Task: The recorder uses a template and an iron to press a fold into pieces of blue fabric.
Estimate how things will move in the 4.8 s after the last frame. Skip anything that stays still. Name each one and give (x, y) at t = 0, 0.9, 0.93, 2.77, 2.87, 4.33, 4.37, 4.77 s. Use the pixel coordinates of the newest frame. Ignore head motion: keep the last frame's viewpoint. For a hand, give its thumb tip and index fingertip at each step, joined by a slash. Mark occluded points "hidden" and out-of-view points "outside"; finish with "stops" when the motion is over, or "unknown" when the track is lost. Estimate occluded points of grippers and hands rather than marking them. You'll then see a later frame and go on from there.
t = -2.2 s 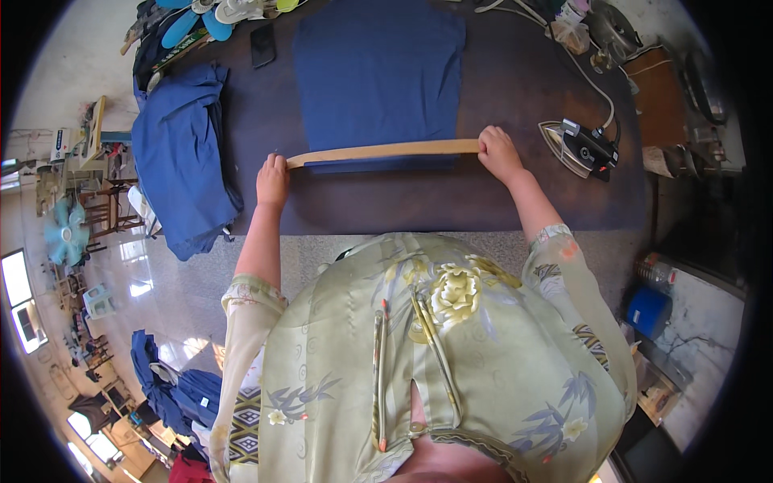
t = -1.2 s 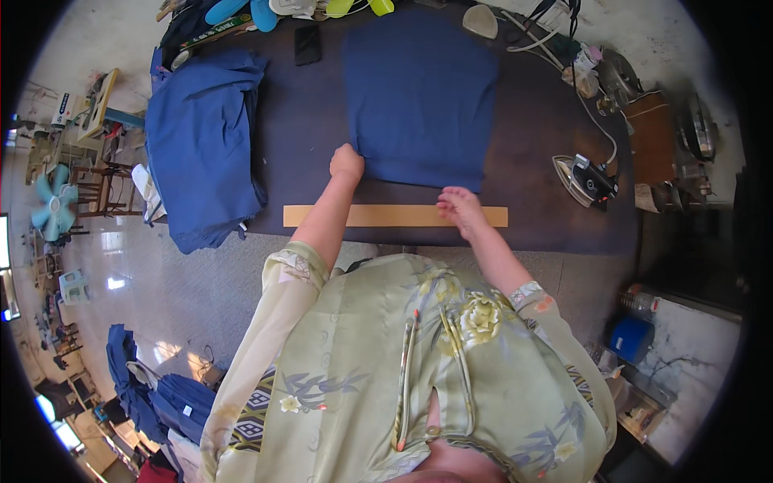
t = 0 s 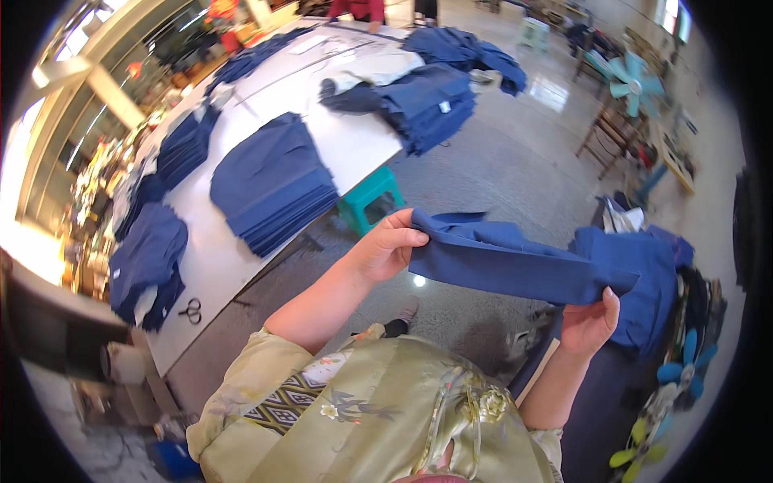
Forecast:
blue fabric piece: (513, 260) (186, 107) (187, 103) (271, 173) (266, 172) (290, 154) stops
left hand: (421, 237)/(435, 220) (141, 97)/(143, 94) (142, 98)/(144, 94) (241, 182)/(238, 187) (232, 180)/(228, 184) (422, 163)/(430, 154) (441, 179)/(449, 170) (524, 303)/(528, 303)
right hand: (610, 293)/(612, 269) (235, 22)/(237, 20) (236, 24)/(238, 22) (296, 133)/(296, 133) (292, 136)/(292, 130) (447, 284)/(449, 271) (458, 296)/(462, 284) (503, 369)/(508, 364)

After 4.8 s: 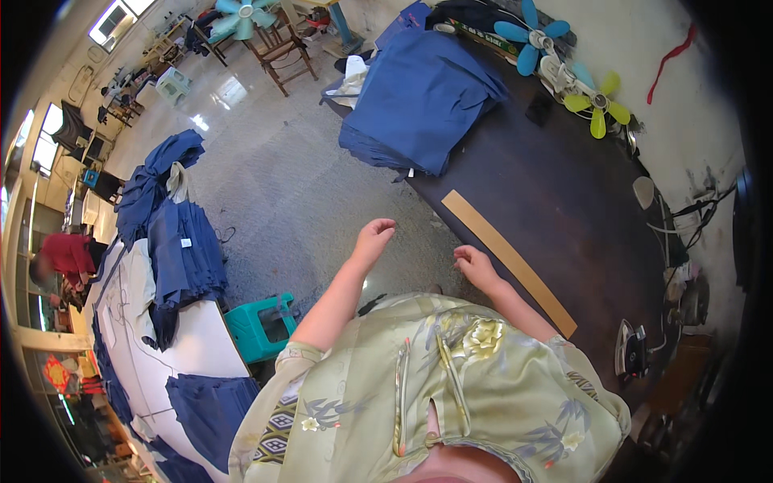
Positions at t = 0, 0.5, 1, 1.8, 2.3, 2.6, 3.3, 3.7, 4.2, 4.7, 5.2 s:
stack of blue fabric pieces: (420, 103) (420, 103) (417, 99) (411, 101) (414, 99) (419, 113) (407, 118) stops
left hand: (392, 229)/(393, 222) (381, 179)/(384, 183) (349, 144)/(370, 149) (343, 134)/(369, 138) (385, 135)/(398, 140) (402, 178)/(405, 191) (429, 163)/(427, 159) (430, 163)/(427, 159) (425, 154)/(422, 156) (428, 182)/(431, 189) (360, 125)/(360, 127)
right hand: (458, 260)/(454, 252) (452, 152)/(457, 155) (444, 134)/(441, 143) (448, 124)/(428, 131) (423, 130)/(421, 137) (446, 172)/(454, 178) (448, 179)/(441, 176) (445, 175)/(436, 174) (436, 170)/(442, 176) (437, 170)/(446, 174) (444, 160)/(453, 163)

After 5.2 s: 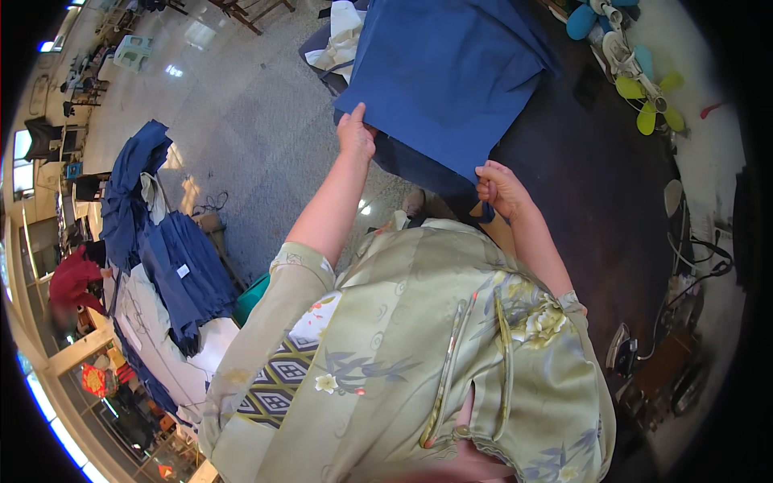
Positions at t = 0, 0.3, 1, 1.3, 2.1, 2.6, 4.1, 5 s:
tan cardboard template strip: (501, 235) (501, 235) (501, 235) (501, 235) (501, 235) (501, 235) (568, 272) (562, 266)
blue fabric piece: (444, 82) (471, 33) (667, 159) (656, 250) (641, 247) (603, 227) (604, 236) (604, 236)
left hand: (361, 102)/(359, 102) (360, 34)/(363, 30) unknown
right hand: (478, 168)/(488, 172) (546, 114)/(537, 107) unknown

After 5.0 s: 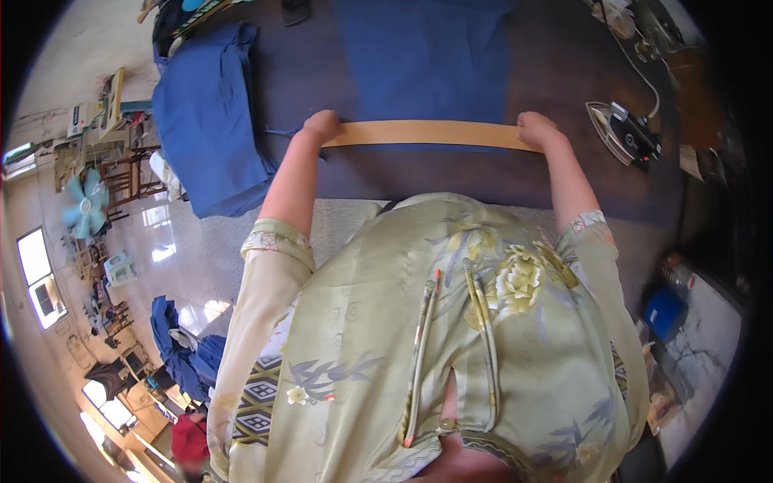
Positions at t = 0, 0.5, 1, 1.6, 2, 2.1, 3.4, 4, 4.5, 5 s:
tan cardboard template strip: (425, 132) (427, 130) (426, 131) (429, 132) (432, 130) (434, 128) (406, 131) stops
steam iron: (623, 134) (623, 134) (623, 134) (623, 134) (623, 134) (623, 134) (498, 159) (476, 156) (478, 158) (461, 154)
left hand: (339, 132)/(335, 127) (337, 134)/(334, 126) (336, 126)/(334, 120) (458, 147)/(465, 139) (455, 145)/(486, 143) (455, 144)/(488, 144) (444, 152)/(450, 140) (401, 141)/(399, 139) (370, 144)/(366, 141) (362, 137)/(356, 139)
right hand: (525, 134)/(520, 130) (524, 133)/(518, 128) (521, 120)/(517, 117) (506, 139)/(508, 136) (500, 141)/(504, 138) (502, 143)/(503, 137) (490, 168)/(495, 156) (455, 174)/(478, 154) (457, 172)/(479, 154) (439, 171)/(463, 152)

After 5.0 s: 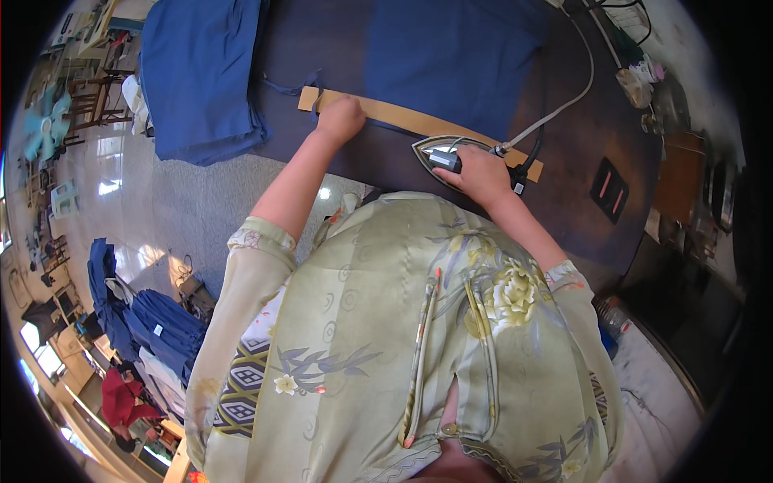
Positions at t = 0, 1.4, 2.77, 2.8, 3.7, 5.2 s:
tan cardboard template strip: (420, 123) (420, 123) (487, 139) (486, 138) (371, 73) (332, 76)
blue fabric piece: (449, 63) (456, 54) (465, 52) (465, 51) (458, 47) (453, 51)
steam iron: (466, 163) (401, 136) (618, 197) (618, 197) (618, 197) (530, 156)
left hand: (361, 113)/(354, 113) (322, 104)/(323, 99) (437, 139)/(443, 132) (438, 139)/(443, 131) (456, 110)/(459, 109) (445, 116)/(446, 111)
right hand: (438, 172)/(464, 160) (374, 139)/(391, 127) (501, 165)/(504, 160) (489, 167)/(491, 162) (504, 129)/(501, 127) (522, 157)/(522, 147)

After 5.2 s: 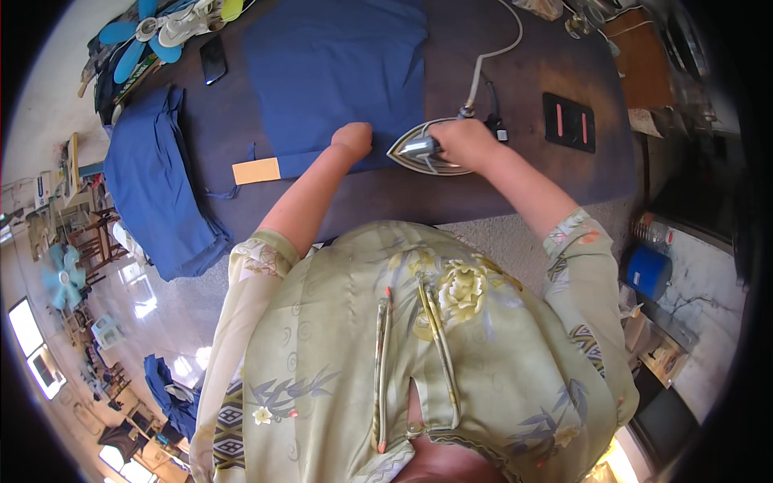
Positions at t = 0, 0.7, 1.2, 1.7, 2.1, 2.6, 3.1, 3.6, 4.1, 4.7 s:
steam iron: (442, 146) (426, 152) (424, 153) (423, 153) (366, 161) (300, 169) (297, 168) (300, 166) (297, 166) (325, 168)
left hand: (367, 145)/(365, 140) (297, 155)/(298, 154) (299, 156)/(293, 153) (293, 157)/(288, 147) (292, 156)/(289, 148) (261, 146)/(259, 142) (171, 376)/(149, 356) outside/(167, 469) outside/(169, 472) (266, 194)/(257, 171)
right hand: (442, 148)/(438, 139) (408, 160)/(426, 142) (408, 160)/(428, 142) (406, 158)/(425, 141) (345, 167)/(371, 149) (278, 178)/(303, 156) (289, 163)/(295, 158) (290, 166)/(294, 156) (289, 163)/(292, 157) (317, 165)/(318, 161)

